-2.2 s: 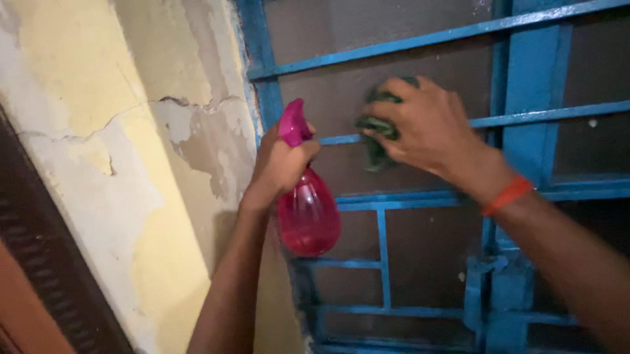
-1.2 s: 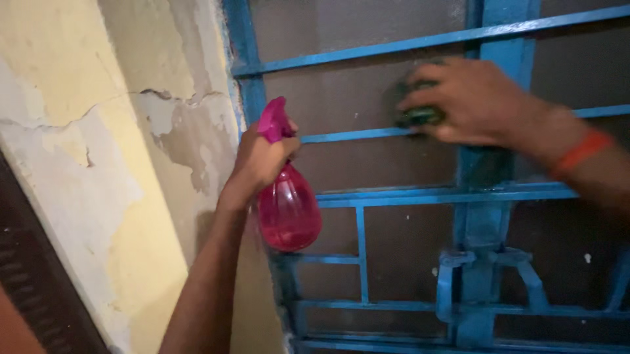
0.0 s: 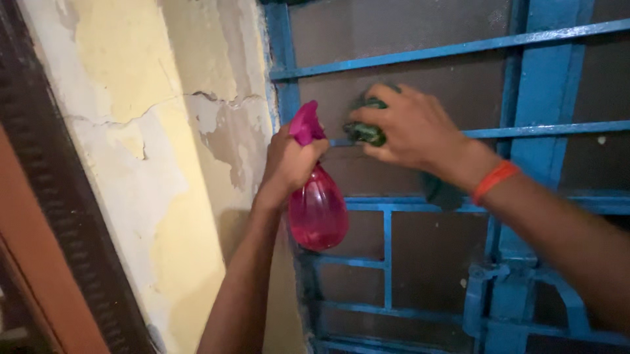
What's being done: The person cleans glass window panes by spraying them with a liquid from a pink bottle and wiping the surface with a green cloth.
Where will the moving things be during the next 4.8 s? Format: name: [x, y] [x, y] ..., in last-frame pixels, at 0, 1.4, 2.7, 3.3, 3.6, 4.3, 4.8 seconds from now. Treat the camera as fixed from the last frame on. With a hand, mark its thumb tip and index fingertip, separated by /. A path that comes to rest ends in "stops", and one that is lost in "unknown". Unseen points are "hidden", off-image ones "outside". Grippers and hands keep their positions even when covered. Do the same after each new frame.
pink spray bottle: [316, 193] [320, 195] [314, 193] [482, 171] [525, 152] [526, 96] [342, 120]
green cloth: [372, 123] [386, 128] [566, 98] [597, 94] [605, 95] [590, 103] [584, 104]
left hand: [324, 143]/[320, 129] [327, 144]/[320, 125] [321, 142]/[322, 129] [530, 101]/[513, 78] [580, 76]/[561, 59] outside [357, 52]/[348, 50]
right hand: [366, 150]/[358, 114] [385, 154]/[374, 114] [544, 131]/[543, 97] [585, 112]/[597, 60] [582, 117]/[590, 64] [578, 124]/[585, 76] [573, 124]/[574, 79]

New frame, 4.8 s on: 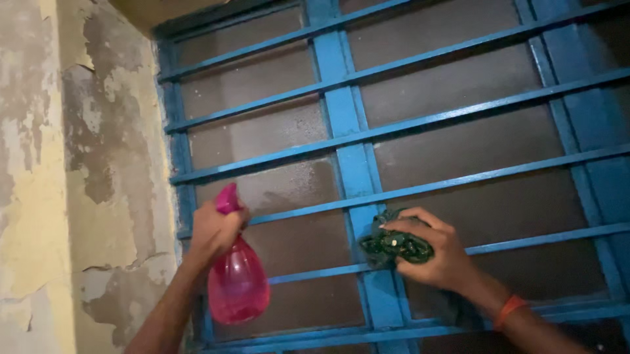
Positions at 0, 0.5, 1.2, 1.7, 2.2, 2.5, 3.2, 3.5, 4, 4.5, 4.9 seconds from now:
pink spray bottle: [236, 267] [203, 274] [201, 274] [202, 270] [211, 270] [207, 275] [203, 274] [205, 275] [203, 272] stops
green cloth: [400, 246] [345, 149] [268, 187] [260, 195] [328, 201] [369, 168] [382, 245] [368, 243] [360, 164] [361, 157] [379, 153]
left hand: [244, 215]/[241, 212] [215, 222]/[215, 224] [205, 228]/[206, 230] [204, 229]/[204, 230] [212, 227]/[211, 232] [208, 228]/[210, 234] [204, 229]/[211, 223] [202, 229]/[204, 227] stops
right hand: [399, 260]/[387, 229] [342, 165]/[338, 132] [263, 199]/[265, 172] [265, 213]/[254, 186] [323, 212]/[331, 184] [371, 183]/[365, 158] [376, 265]/[371, 232] [353, 258]/[358, 223] [349, 172]/[353, 150] [346, 170]/[350, 148] [365, 172]/[364, 148]

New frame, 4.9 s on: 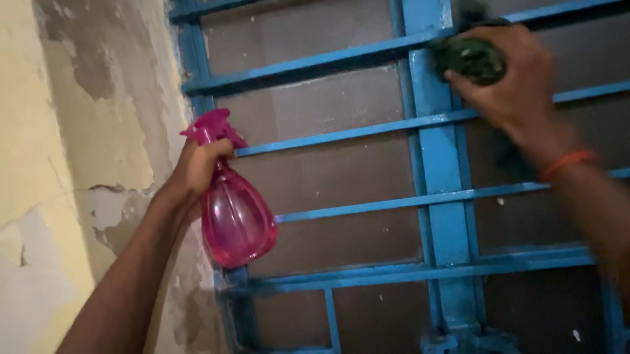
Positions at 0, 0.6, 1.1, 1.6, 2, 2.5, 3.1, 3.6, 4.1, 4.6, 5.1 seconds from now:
pink spray bottle: [234, 203] [234, 205] [244, 207] [250, 206] [246, 206] [249, 205] [254, 207] [255, 204] [244, 208] [244, 209] [239, 204]
green cloth: [472, 57] [434, 3] [329, 21] [194, 63] [327, 46] [384, 16] [290, 47] [231, 53] [375, 10] outside [419, 1]
left hand: [230, 152]/[236, 145] [231, 152]/[236, 146] [238, 145]/[241, 146] [240, 144]/[241, 150] [240, 147]/[243, 156] [242, 142]/[247, 148] [245, 140]/[241, 143] [248, 140]/[245, 143] [241, 142]/[241, 153] [241, 148]/[244, 151] [239, 144]/[246, 142]
right hand: [444, 86]/[454, 50] [415, 24]/outside [317, 45]/[335, 14] [188, 82]/[197, 49] [309, 50]/[333, 24] [376, 8]/outside [259, 40]/outside [213, 43]/[214, 30] [383, 13]/outside outside [401, 8]/outside

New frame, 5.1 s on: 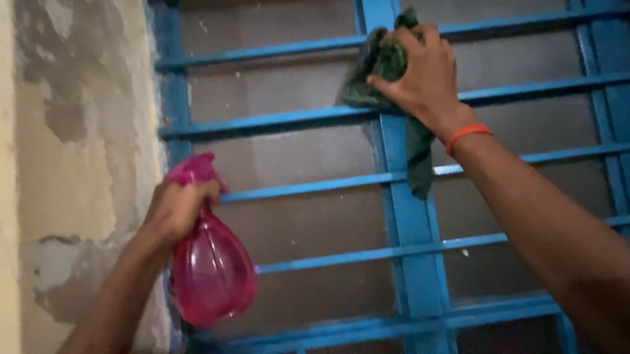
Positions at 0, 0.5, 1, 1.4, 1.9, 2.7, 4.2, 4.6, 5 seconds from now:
pink spray bottle: [211, 256] [228, 135] [203, 164] [199, 168] [195, 169] [177, 174] [196, 258] [192, 260] [190, 259]
green cloth: [389, 74] [388, 82] [388, 93] [382, 93] [274, 111] [295, 121] [236, 159] [373, 139] [343, 150]
left hand: [216, 192]/[223, 189] [224, 72]/[229, 81] [216, 110]/[205, 113] [205, 111]/[202, 117] [199, 109]/[181, 102] [178, 111]/[176, 112] [187, 191]/[185, 188] [188, 196]/[186, 194] [186, 199]/[187, 200]
right hand: [374, 78]/[387, 39] [384, 75]/[401, 60] [376, 81]/[387, 67] [372, 95]/[376, 67] [276, 123]/[279, 95] [290, 119]/[293, 92] [241, 155]/[220, 131] [366, 128]/[374, 103] [341, 152]/[342, 132]

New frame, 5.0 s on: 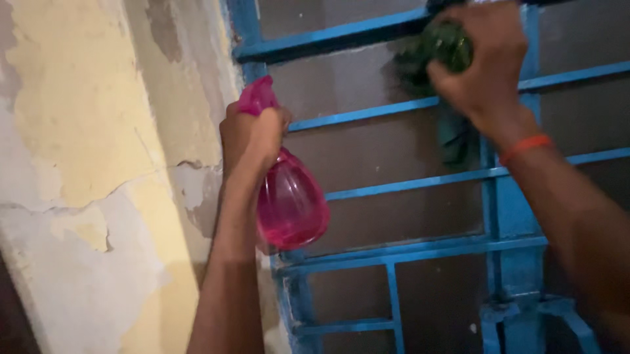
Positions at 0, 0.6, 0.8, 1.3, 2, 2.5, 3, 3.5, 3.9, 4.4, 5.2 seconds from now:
pink spray bottle: [287, 182] [288, 184] [290, 182] [284, 184] [291, 184] [291, 184] [291, 183] [290, 183] [291, 182] [285, 182] [316, 259]
green cloth: [439, 61] [412, 81] [355, 94] [380, 77] [413, 39] [409, 83] [390, 75] [432, 72] [355, 123] [433, 148] [435, 148]
left hand: [280, 122]/[276, 125] [283, 118]/[279, 125] [283, 120]/[280, 127] [285, 116]/[281, 130] [280, 118]/[280, 126] [280, 118]/[278, 128] [280, 122]/[278, 127] [279, 123]/[278, 131] [281, 121]/[280, 127] [278, 120]/[279, 126] [322, 198]/[317, 179]
right hand: [433, 65]/[442, 38] [407, 90]/[403, 52] [358, 107]/[343, 70] [393, 80]/[377, 37] [412, 48]/[440, 6] [333, 64]/[335, 20] [368, 91]/[384, 39] [415, 68]/[416, 32] [338, 152]/[325, 115] [415, 171]/[423, 128] [418, 166]/[432, 125]

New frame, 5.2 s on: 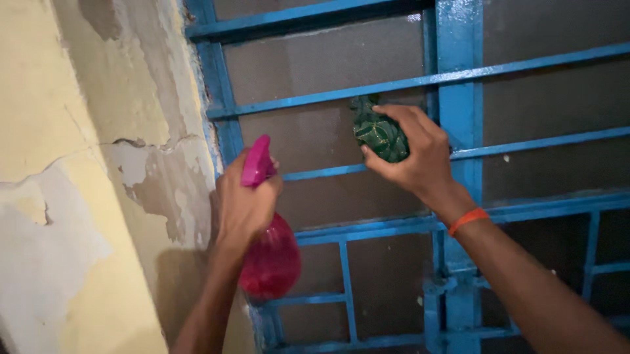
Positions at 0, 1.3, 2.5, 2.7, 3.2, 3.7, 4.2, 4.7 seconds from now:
pink spray bottle: [268, 236] [250, 256] [248, 251] stops
green cloth: [381, 133] [303, 144] [293, 147] [301, 152] [394, 122] [268, 146] [436, 128] [427, 204]
left hand: [274, 178]/[272, 160] [265, 187]/[252, 174] [262, 187]/[251, 167] [250, 190]/[244, 163] [248, 191]/[240, 158] [253, 189]/[245, 170] [249, 192]/[243, 163] [253, 192]/[247, 164]
right hand: [367, 149]/[378, 110] [255, 178]/[246, 138] [266, 176]/[242, 148] [281, 183]/[262, 146] [380, 149]/[394, 106] [253, 177]/[244, 132] [422, 152]/[438, 121] [406, 217]/[416, 188]

